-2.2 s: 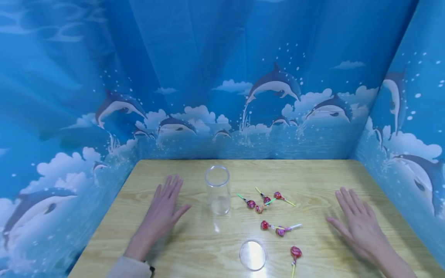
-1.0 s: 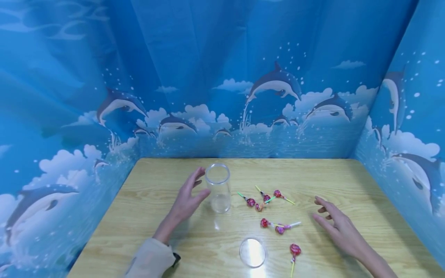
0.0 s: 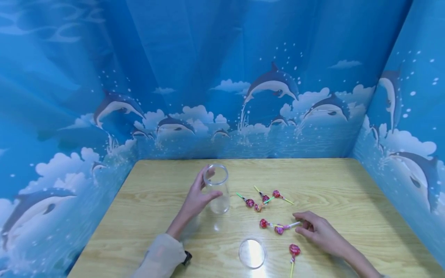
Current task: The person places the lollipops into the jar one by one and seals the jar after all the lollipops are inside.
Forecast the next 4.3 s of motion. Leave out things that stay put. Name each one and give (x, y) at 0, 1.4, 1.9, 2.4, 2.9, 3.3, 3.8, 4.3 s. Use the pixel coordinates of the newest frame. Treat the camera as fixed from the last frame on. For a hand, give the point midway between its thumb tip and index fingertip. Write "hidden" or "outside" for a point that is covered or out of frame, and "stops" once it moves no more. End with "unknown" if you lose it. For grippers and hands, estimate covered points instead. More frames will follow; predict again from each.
purple lollipop with white stick: (280, 230) (282, 220) (287, 199) (284, 183) (267, 174) (254, 168) (237, 165) (220, 167)
right hand: (294, 223) (297, 217) (303, 200) (301, 188) (284, 177) (271, 169) (252, 165) (234, 166)

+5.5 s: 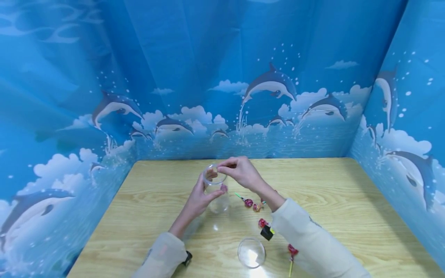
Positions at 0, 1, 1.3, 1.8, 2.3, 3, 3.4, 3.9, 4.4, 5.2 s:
purple lollipop with white stick: (223, 188) (221, 202) stops
red lollipop with yellow stick: (275, 194) (275, 194) (275, 194) (275, 194) (275, 194) (275, 194) (275, 194) (276, 195) (283, 190) (265, 172)
right hand: (217, 169) (271, 173) (283, 179) (292, 186) (291, 193) (286, 199) (285, 202) (287, 198) (295, 190) (278, 171)

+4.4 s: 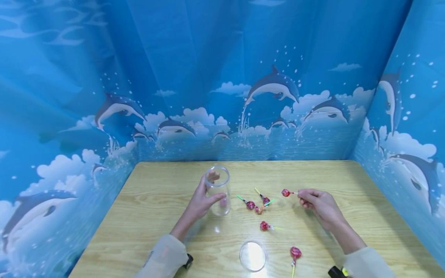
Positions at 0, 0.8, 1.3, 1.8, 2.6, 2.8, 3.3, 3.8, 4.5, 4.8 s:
red lollipop with yellow stick: (286, 192) (268, 174) (248, 169) (230, 166) (218, 172) (219, 174) (224, 178) (222, 203) hidden hidden
right hand: (297, 193) (281, 174) (261, 168) (243, 164) (227, 164) (225, 165) (221, 167) (221, 166) (264, 170) (283, 181)

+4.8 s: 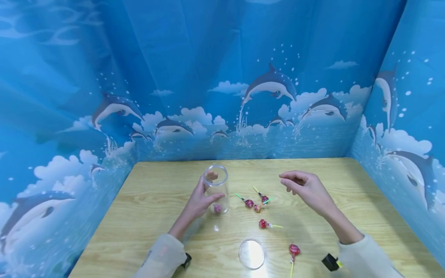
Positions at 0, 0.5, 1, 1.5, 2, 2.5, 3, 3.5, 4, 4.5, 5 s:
red lollipop with yellow stick: (294, 250) (294, 250) (294, 250) (294, 250) (290, 243) (289, 242) (290, 239) (289, 225) (291, 203) (286, 189) (269, 179)
right hand: (281, 179) (297, 203) (302, 232) (301, 247) (297, 244) (293, 250) (295, 248) (297, 227) (301, 207) (298, 193) (279, 179)

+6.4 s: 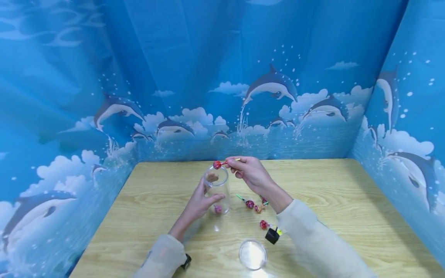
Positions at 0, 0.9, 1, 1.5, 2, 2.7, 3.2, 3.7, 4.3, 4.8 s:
red lollipop with yellow stick: (218, 164) (216, 178) (215, 179) (220, 197) stops
right hand: (226, 161) (212, 169) (211, 170) (211, 167) (244, 162) (271, 176) (277, 187) (274, 195) (268, 201) (266, 205)

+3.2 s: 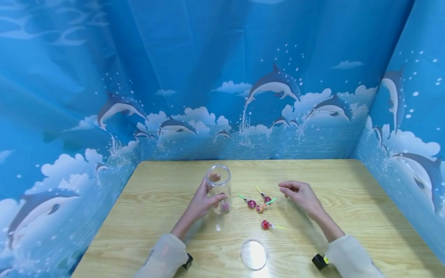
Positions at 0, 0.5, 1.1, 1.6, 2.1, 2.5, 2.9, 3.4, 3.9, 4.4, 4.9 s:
orange lollipop with green stick: (260, 208) (260, 208) (260, 208) (260, 209) (262, 203) (265, 183) (264, 169) (257, 162) (246, 158) (233, 163) (219, 165)
right hand: (280, 187) (277, 195) (270, 201) (268, 205) (271, 198) (276, 180) (276, 167) (270, 160) (258, 155) (246, 158) (232, 161)

